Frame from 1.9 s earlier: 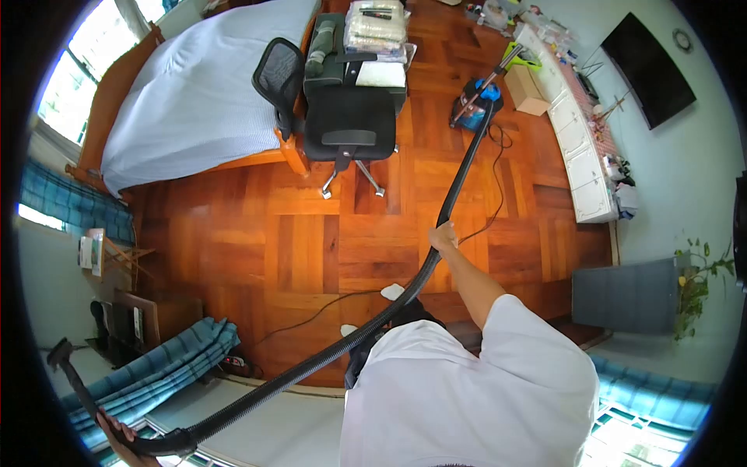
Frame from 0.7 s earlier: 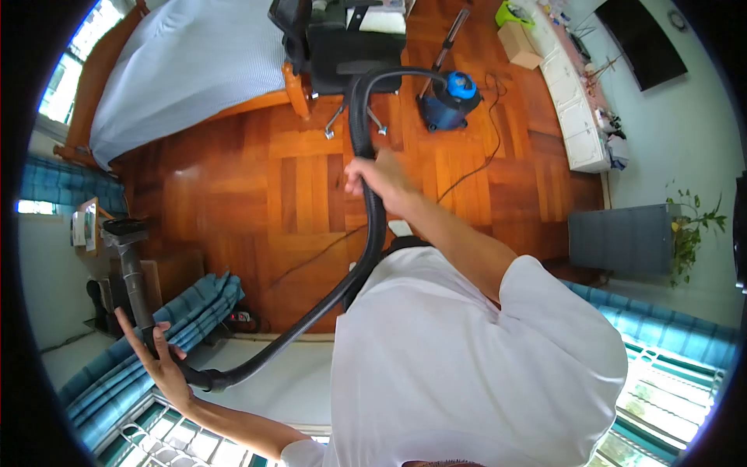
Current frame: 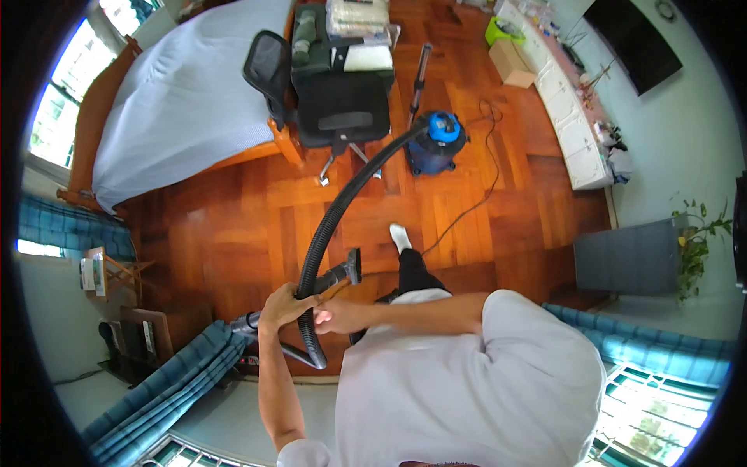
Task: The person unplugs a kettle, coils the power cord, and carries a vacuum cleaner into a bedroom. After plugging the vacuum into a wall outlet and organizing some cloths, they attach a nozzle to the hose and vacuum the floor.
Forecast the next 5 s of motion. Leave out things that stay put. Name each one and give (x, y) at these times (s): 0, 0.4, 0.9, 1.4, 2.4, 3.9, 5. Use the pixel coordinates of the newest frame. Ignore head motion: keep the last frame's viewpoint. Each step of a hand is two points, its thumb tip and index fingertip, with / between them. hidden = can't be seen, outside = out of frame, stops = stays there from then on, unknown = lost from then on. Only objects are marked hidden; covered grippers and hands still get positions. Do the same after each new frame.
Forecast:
blue and black canister vacuum cleaner: (435, 142) (435, 142) (434, 140) (428, 153) (384, 208) (356, 222) (356, 222)
black vacuum hose with nozzle: (312, 266) (367, 254) (413, 277) (411, 265) (265, 265) (190, 209) (200, 233)
left hand: (322, 297)/(304, 300) (361, 321)/(346, 317) (369, 345)/(355, 344) (356, 353)/(336, 347) (281, 312)/(268, 312) (199, 267)/(195, 272) (226, 301)/(221, 300)
right hand: (322, 324)/(326, 320) (436, 153)/(439, 151) (445, 126)/(451, 122) (437, 142)/(446, 141) (389, 193)/(394, 197) (332, 269)/(332, 273) unknown

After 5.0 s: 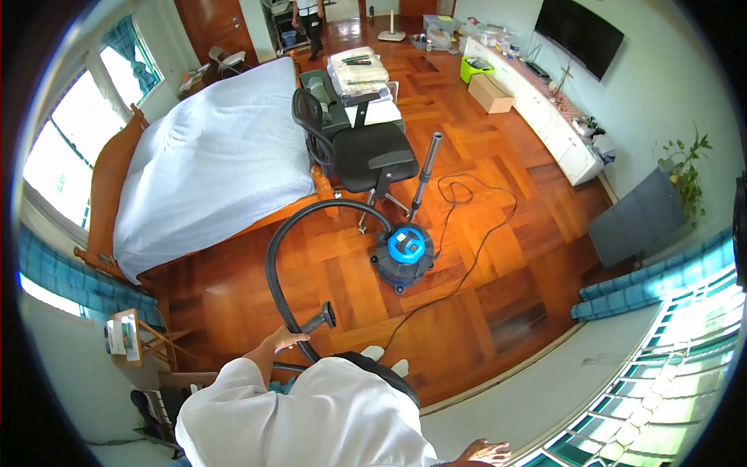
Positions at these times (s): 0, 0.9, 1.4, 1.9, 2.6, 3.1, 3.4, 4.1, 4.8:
black vacuum hose with nozzle: (272, 269) (281, 263) (281, 265) (273, 267) (251, 283) (251, 261) (248, 244) (259, 276) (264, 300)
left hand: (308, 334)/(300, 336) (313, 322)/(305, 324) (312, 326)/(305, 329) (301, 329)/(295, 331) (281, 331)/(275, 332) (276, 305)/(269, 312) (267, 296)/(261, 300) (208, 295)/(204, 304) (164, 314)/(167, 320)

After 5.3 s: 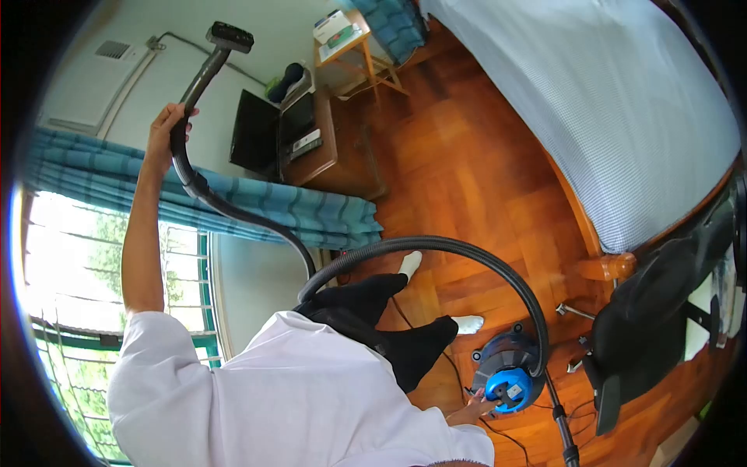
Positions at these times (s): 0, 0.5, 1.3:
black vacuum hose with nozzle: (356, 256) (343, 267) (367, 250)
left hand: (183, 102)/(185, 111) (179, 110)/(180, 119) (207, 126)/(213, 121)

